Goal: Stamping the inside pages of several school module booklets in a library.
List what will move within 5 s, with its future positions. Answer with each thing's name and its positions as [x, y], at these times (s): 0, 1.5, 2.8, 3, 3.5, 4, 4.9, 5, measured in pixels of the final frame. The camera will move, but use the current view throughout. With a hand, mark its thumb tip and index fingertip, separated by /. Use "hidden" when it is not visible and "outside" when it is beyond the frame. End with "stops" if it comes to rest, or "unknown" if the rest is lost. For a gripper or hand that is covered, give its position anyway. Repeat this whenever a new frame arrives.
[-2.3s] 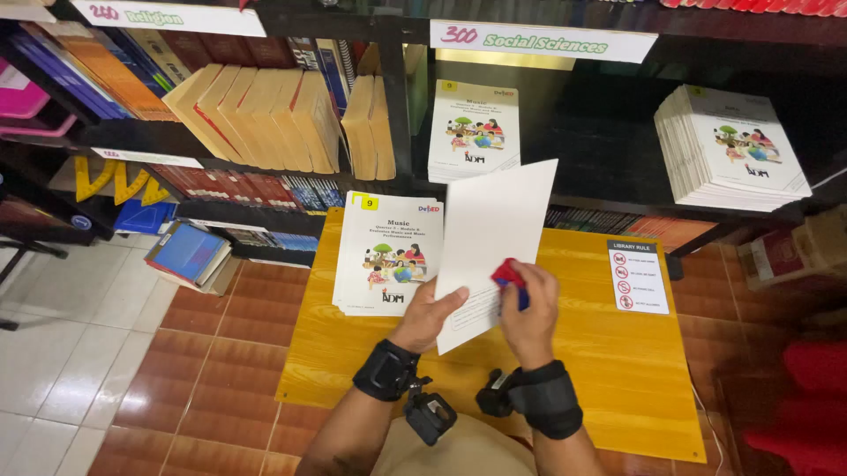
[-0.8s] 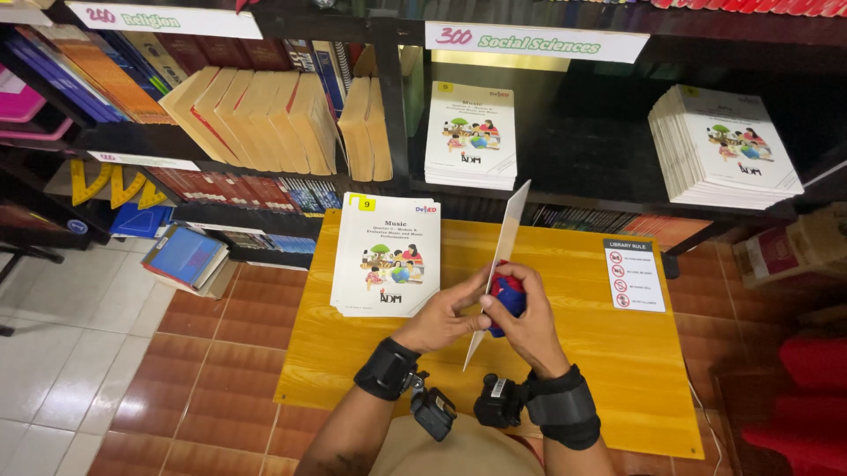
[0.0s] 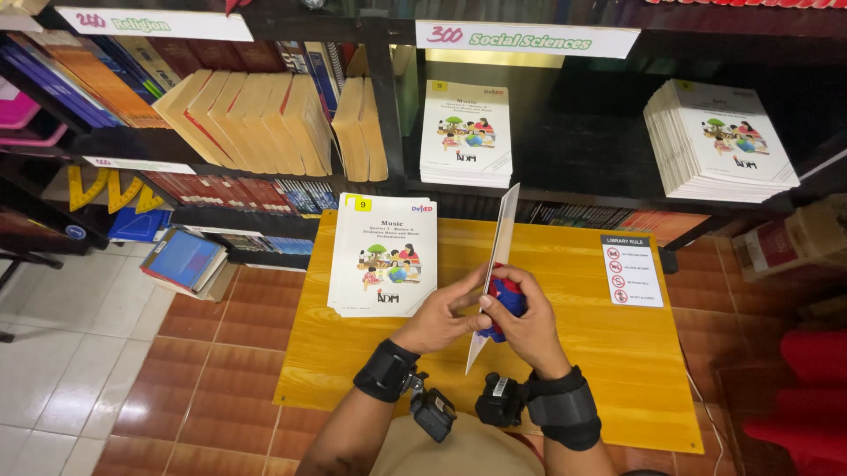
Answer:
white Music module booklet: [498, 258] [492, 268] [492, 265] [489, 269] [485, 272] stops
red and blue cloth: [504, 300] [511, 308] [579, 310] [579, 314] stops
left hand: [488, 322]/[487, 263] [489, 316]/[488, 265] [407, 293]/[415, 264] [401, 295]/[407, 265] [393, 297]/[402, 269] stops
right hand: [483, 300]/[494, 275] [496, 297]/[499, 277] [580, 292]/[588, 279] [579, 296]/[586, 284] [581, 299]/[588, 287] stops

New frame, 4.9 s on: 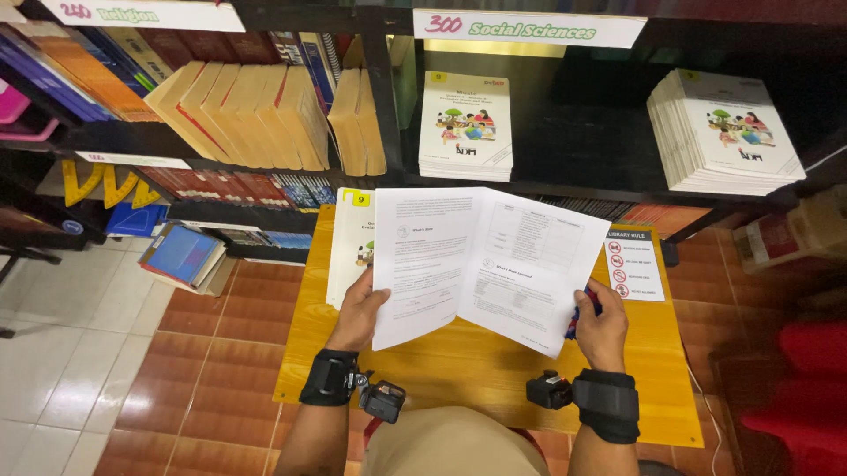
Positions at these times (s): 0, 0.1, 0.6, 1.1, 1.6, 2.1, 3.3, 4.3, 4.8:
red and blue cloth: [581, 312] [581, 312] [580, 313] [580, 312] [579, 313] [579, 313] [571, 312] [509, 299] [493, 291]
left hand: [388, 292]/[395, 265] [387, 292]/[395, 263] [386, 293]/[393, 263] [386, 293]/[392, 263] [386, 293]/[391, 262] [385, 293]/[391, 264] [392, 293]/[400, 266] [466, 312]/[472, 256] [480, 319]/[474, 258]
right hand: [581, 294]/[588, 282] [581, 294]/[588, 282] [580, 295]/[586, 281] [580, 295]/[587, 282] [580, 295]/[587, 283] [579, 296]/[586, 282] [565, 292]/[569, 279] [492, 289]/[495, 270] [469, 294]/[481, 268]

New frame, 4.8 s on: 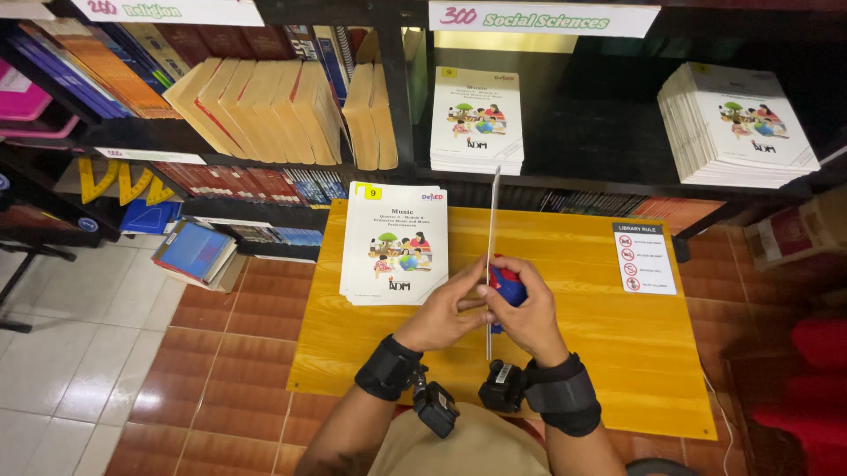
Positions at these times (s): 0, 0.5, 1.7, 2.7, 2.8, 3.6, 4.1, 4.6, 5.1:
white Music module booklet: [492, 254] [486, 239] [481, 202] [476, 130] [475, 125] stops
red and blue cloth: [507, 287] [526, 287] [535, 298] [531, 182] [529, 178] [523, 181] [522, 172] stops
left hand: [493, 315]/[487, 253] [456, 279]/[439, 233] [416, 230]/[418, 213] [445, 169]/[433, 150] [447, 172]/[434, 145] [442, 174]/[432, 141] [441, 167]/[426, 135] [436, 165]/[425, 142] [438, 166]/[427, 145]
right hand: [482, 289]/[495, 264] [510, 273]/[521, 258] [525, 285]/[537, 260] [521, 170]/[527, 159] [520, 166]/[527, 155] [506, 180]/[519, 152] [507, 172]/[520, 149] stops

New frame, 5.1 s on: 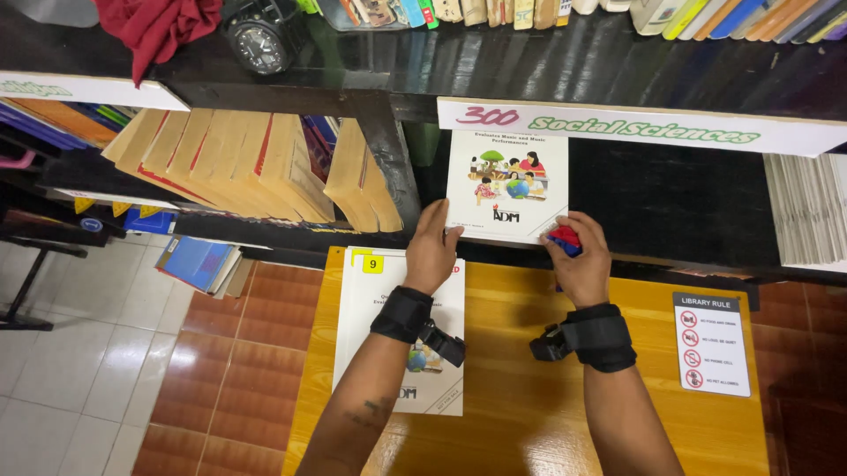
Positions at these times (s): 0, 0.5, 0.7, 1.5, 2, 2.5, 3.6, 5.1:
white Music module booklet: [431, 325] [431, 325] [431, 325] [431, 325] [431, 325] [431, 325] [431, 325] outside
red and blue cloth: [565, 241] [566, 240] [568, 242] [568, 245] [567, 245] [566, 245] [501, 332] [527, 427]
left hand: [457, 229]/[445, 202] [455, 223]/[445, 201] [457, 223]/[447, 202] [454, 225]/[448, 202] [455, 226]/[448, 203] [454, 225]/[445, 202] [381, 328]/[362, 297] [394, 380]/[397, 348]
right hand: [545, 241]/[560, 221] [545, 235]/[562, 216] [549, 234]/[563, 214] [550, 236]/[564, 218] [550, 236]/[567, 214] [550, 237]/[566, 215] [479, 318]/[490, 315] [502, 410]/[512, 402]

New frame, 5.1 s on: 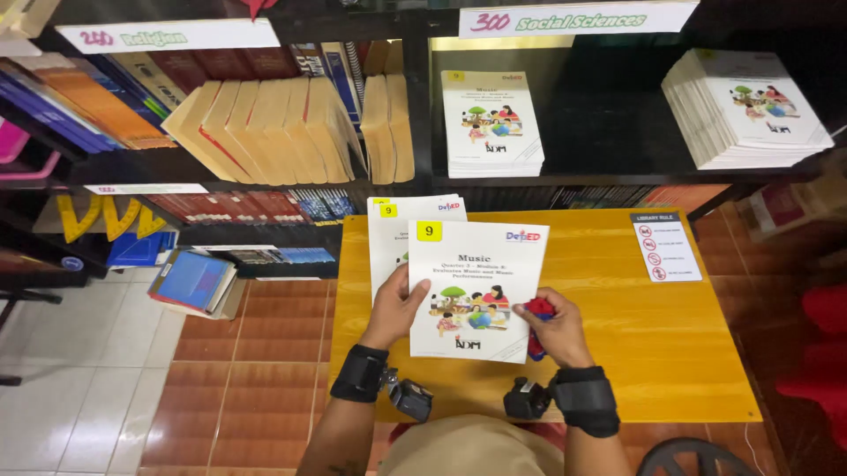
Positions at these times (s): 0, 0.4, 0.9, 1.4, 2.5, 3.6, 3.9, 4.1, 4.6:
white Music module booklet: [474, 291] [496, 294] [529, 293] [552, 291] [534, 294] [535, 294] [535, 296] [531, 294] [537, 290]
red and blue cloth: [539, 317] [560, 316] [585, 286] [549, 265] [573, 254] [565, 261] [581, 259] [541, 265] [523, 274]
left hand: [428, 284]/[425, 264] [455, 302]/[457, 282] [487, 300]/[489, 283] [520, 294]/[522, 280] [500, 300]/[506, 282] [505, 301]/[512, 288] [498, 300]/[505, 284] [506, 299]/[511, 286] [506, 297]/[513, 284]
right hand: [517, 308]/[523, 301] [534, 309]/[540, 297] [587, 291]/[605, 258] [548, 278]/[553, 247] [571, 257]/[587, 239] [565, 265]/[577, 246] [579, 262]/[596, 242] [545, 277]/[547, 257] [532, 288]/[525, 266]

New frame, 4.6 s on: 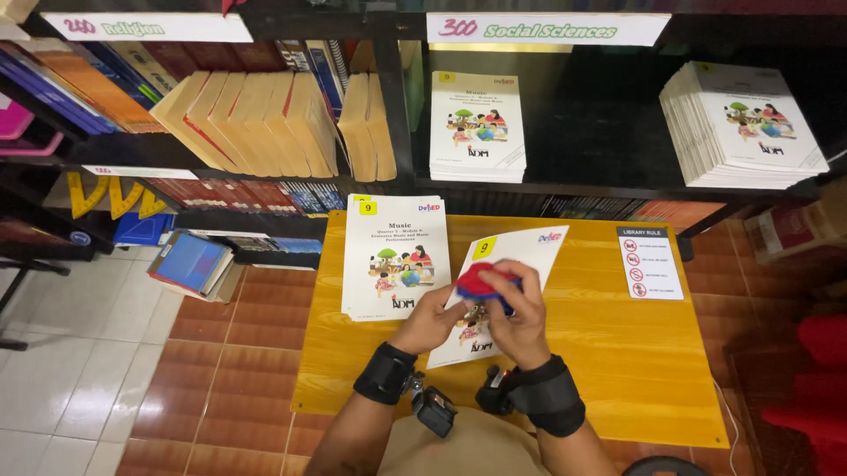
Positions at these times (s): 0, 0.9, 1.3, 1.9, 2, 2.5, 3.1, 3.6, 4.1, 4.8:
white Music module booklet: [490, 299] [488, 301] [487, 303] [487, 297] [486, 290] [486, 266] [489, 272] [483, 273] [485, 256] [481, 266]
red and blue cloth: [483, 283] [534, 270] [546, 267] [499, 271] [481, 282] [484, 276] [481, 283] [503, 280] [482, 284] [480, 286]
left hand: [470, 305]/[480, 292] [465, 307]/[473, 291] [464, 305]/[473, 291] [474, 304]/[482, 291] [468, 303]/[478, 286] [469, 305]/[475, 276] [467, 305]/[474, 280] [458, 301]/[465, 279] [458, 291]/[469, 266] [467, 291]/[469, 268]
right hand: [492, 297]/[484, 275] [536, 275]/[547, 256] [545, 270]/[560, 251] [507, 283]/[503, 261] [493, 296]/[480, 272] [500, 291]/[485, 265] [492, 297]/[478, 272] [510, 288]/[507, 267] [496, 300]/[478, 277] [486, 297]/[475, 275]

